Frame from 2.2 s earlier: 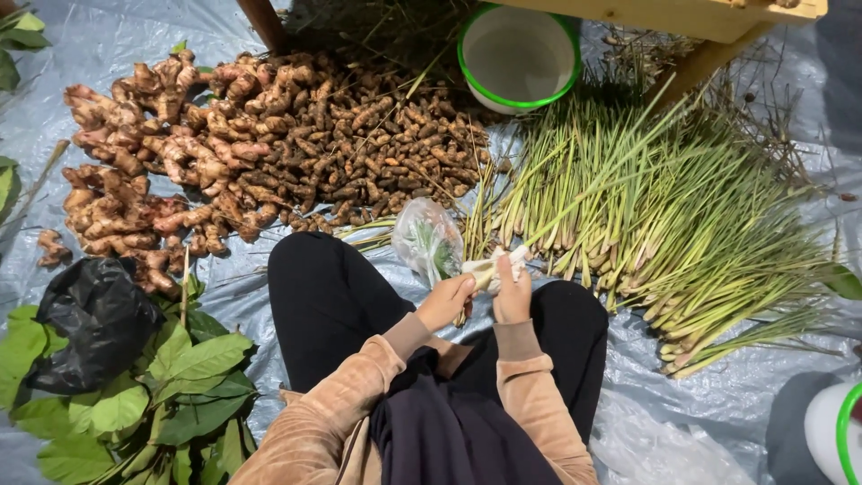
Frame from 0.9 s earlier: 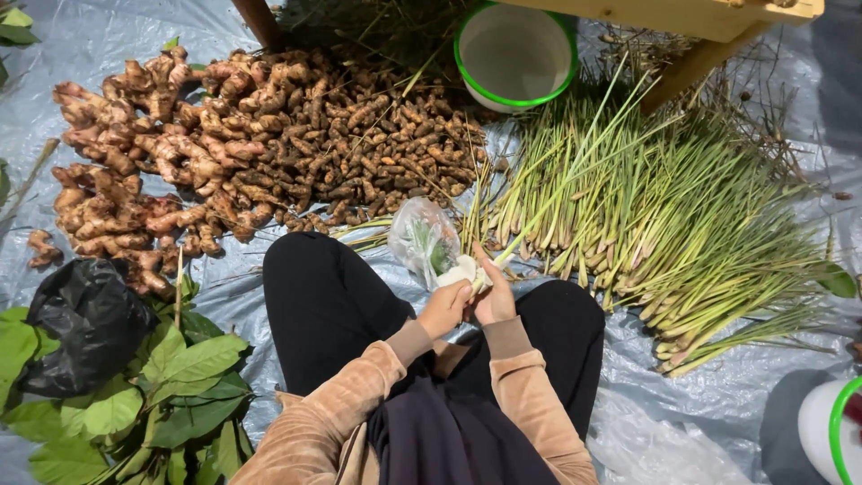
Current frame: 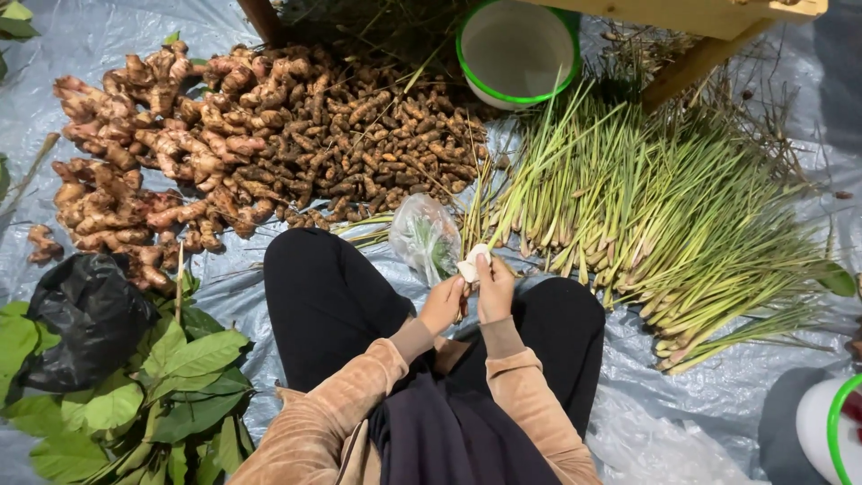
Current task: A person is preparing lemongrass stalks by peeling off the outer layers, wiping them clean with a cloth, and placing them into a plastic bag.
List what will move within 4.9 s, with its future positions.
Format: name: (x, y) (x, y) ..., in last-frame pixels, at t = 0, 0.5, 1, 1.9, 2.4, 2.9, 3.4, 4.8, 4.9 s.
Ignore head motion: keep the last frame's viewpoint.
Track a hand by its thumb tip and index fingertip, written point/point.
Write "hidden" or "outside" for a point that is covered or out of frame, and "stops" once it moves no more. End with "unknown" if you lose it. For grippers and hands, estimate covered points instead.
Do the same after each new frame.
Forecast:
white wiping cloth: (474, 263) (475, 268) (533, 273) (493, 260) (489, 260) (501, 261) (525, 262) (582, 253) (589, 253)
lemongrass stalk: (527, 185) (521, 187) (550, 270) (555, 190) (583, 196) (586, 200) (574, 233) (501, 274) (485, 278)
left hand: (459, 278)/(465, 299) (465, 283)/(472, 294) (439, 324)/(434, 340) (472, 274)/(476, 291) (470, 265)/(480, 278) (477, 279)/(478, 296) (464, 303)/(469, 293) (378, 318)/(384, 326) (363, 318)/(371, 327)
right hand: (486, 256)/(480, 258) (472, 265)/(472, 262) (547, 261)/(536, 263) (498, 259)/(489, 257) (485, 261)/(481, 257) (500, 260)/(503, 252) (523, 259)/(534, 250) (584, 251)/(582, 239) (595, 252)/(594, 241)

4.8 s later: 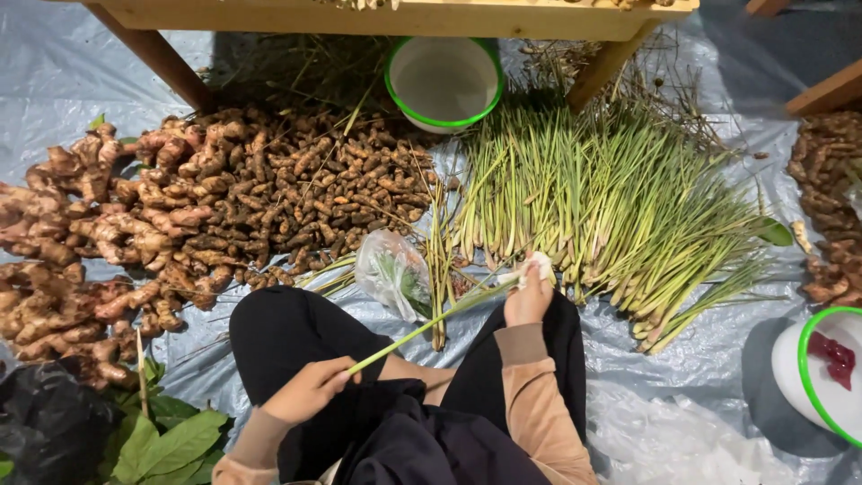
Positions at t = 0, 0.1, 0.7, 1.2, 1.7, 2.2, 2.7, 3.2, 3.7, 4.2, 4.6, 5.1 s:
white wiping cloth: (535, 268) (541, 267) (508, 272) (501, 276) (505, 275) (513, 275) (539, 274) (546, 284) (476, 291) (461, 288) (467, 287) (454, 299)
lemongrass stalk: (462, 306) (447, 312) (458, 230) (495, 225) (518, 262) (522, 275) (484, 297) (390, 283) (503, 227) (532, 229) (525, 221) (513, 218)
left hand: (346, 378)/(354, 385) (330, 382)/(340, 389) (372, 334)/(381, 319) (408, 324)/(418, 310) (425, 338)/(435, 327) (415, 342)/(425, 333) (369, 350)/(381, 338) (294, 340)/(302, 330) (417, 323)/(422, 318) (457, 313)/(460, 311) (454, 314)/(456, 311) (448, 313)/(452, 323)
right hand: (536, 266)/(532, 255) (546, 266)/(544, 255) (529, 265)/(513, 250) (518, 273)/(506, 251) (514, 267)/(512, 252) (522, 267)/(535, 260) (552, 266)/(567, 264) (569, 277)/(574, 273) (507, 281)/(484, 264) (473, 285)/(465, 268) (477, 283)/(462, 277) (459, 290)/(453, 289)

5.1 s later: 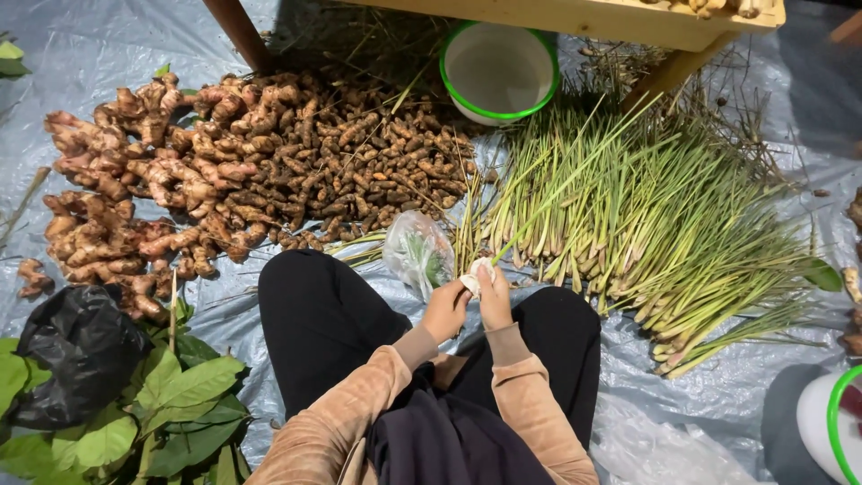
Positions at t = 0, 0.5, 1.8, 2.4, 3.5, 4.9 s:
white wiping cloth: (477, 275) (514, 265) (535, 262) (513, 265) (504, 273) (521, 269)
lemongrass stalk: (550, 201) (554, 246) (557, 259) (573, 243) (571, 231) outside
left hand: (469, 286)/(472, 297) (462, 302)/(462, 308) (440, 283)/(437, 294) (456, 287)/(453, 298) (446, 309)/(448, 310) outside
right hand: (484, 267)/(478, 265) (525, 258)/(523, 252) (549, 256)/(542, 248) (523, 260)/(517, 254) (512, 263)/(506, 258) (540, 260)/(532, 255)

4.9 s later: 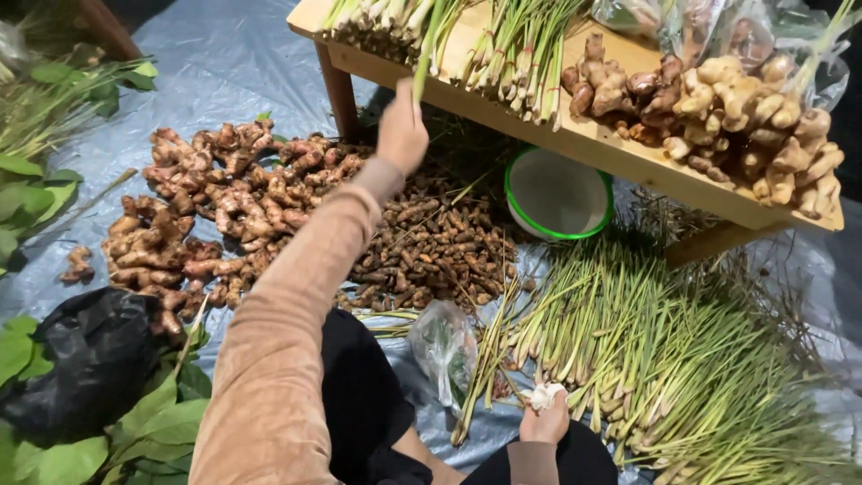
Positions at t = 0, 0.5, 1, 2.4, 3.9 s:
white wiping cloth: (543, 396) (536, 391) (538, 381) outside (523, 381)
lemongrass stalk: hidden hidden hidden outside (607, 306)
left hand: (414, 108)/(418, 88) (414, 30)/(418, 23) unknown
right hand: (565, 393)/(557, 384) (556, 386)/(547, 377) (556, 376)/(549, 369) outside (510, 380)/(517, 365)

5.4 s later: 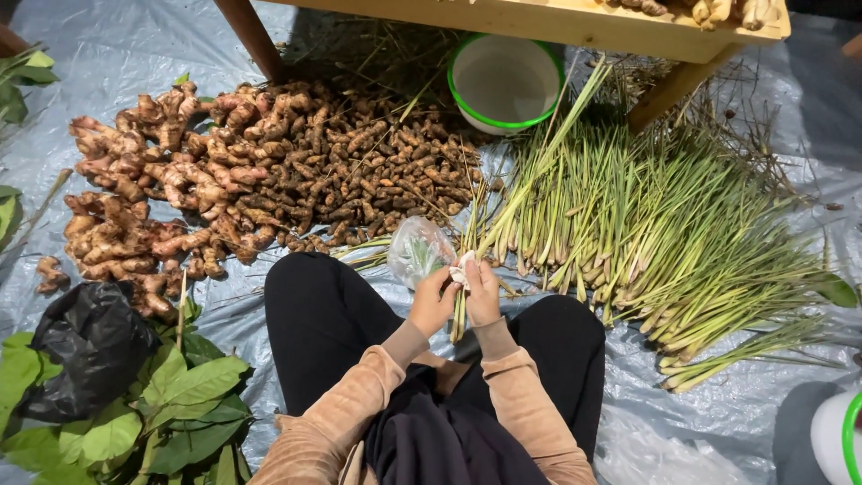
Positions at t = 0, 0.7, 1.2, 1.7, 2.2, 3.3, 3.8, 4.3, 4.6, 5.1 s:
white wiping cloth: (463, 269) (520, 263) (540, 263) (562, 265) (585, 273) (463, 275) (470, 279) (466, 281) (481, 274) (467, 281)
lemongrass stalk: (527, 182) (554, 241) (551, 265) (504, 286) (446, 242) (568, 213) (568, 194) (564, 226) (560, 219) (543, 212)
left hand: (459, 282)/(462, 275) (463, 313)/(463, 317) (445, 327)/(443, 328) (389, 320)/(389, 323) (348, 310)/(353, 314) (456, 279)/(461, 282) (458, 285)/(460, 292) (454, 288)/(456, 293) (457, 290)/(462, 299) (451, 288)/(462, 300)
right hand: (471, 263)/(462, 262) (535, 254)/(526, 250) (556, 257)/(552, 252) (580, 259)/(576, 255) (607, 269)/(593, 263) (469, 272)/(472, 260) (480, 274)/(467, 284) (467, 272)/(467, 284) (489, 265)/(481, 277) (483, 270)/(474, 262)

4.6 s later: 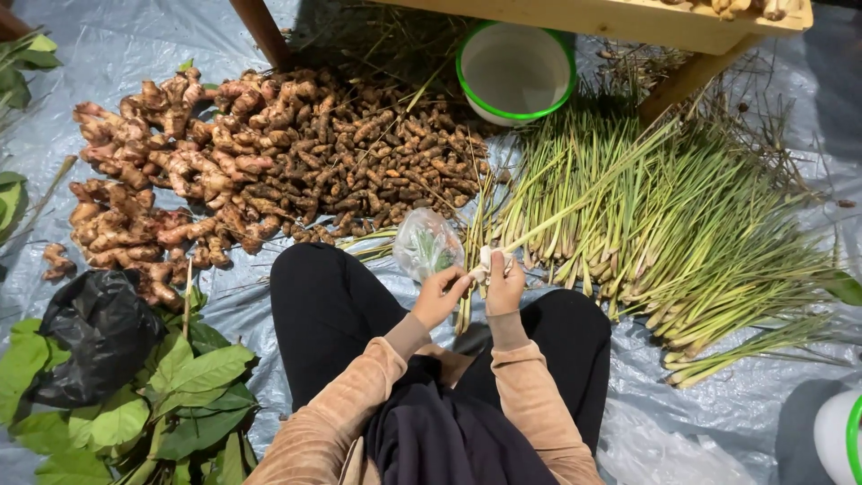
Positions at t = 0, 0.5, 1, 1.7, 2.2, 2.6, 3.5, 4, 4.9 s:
white wiping cloth: (490, 261) (476, 268) (478, 263) (494, 263) (497, 253) (515, 247) (556, 230) (578, 239) (491, 249)
lemongrass stalk: (572, 206) (555, 199) (556, 202) (559, 216) (546, 218) (556, 222) (532, 241) (512, 250) (560, 205)
left hand: (466, 277)/(471, 286) (461, 274)/(471, 287) (457, 281)/(464, 292) (462, 290)/(469, 298) (461, 289)/(468, 299) (461, 293)/(466, 302) (418, 279)/(423, 289) (387, 272)/(394, 279) (455, 274)/(462, 278)
right hand: (499, 252)/(491, 264) (492, 257)/(483, 249) (481, 259)/(481, 261) (503, 253)/(498, 253) (493, 261)/(499, 245) (521, 245)/(515, 238) (565, 225)/(556, 229) (589, 231)/(580, 232) (509, 246)/(499, 239)

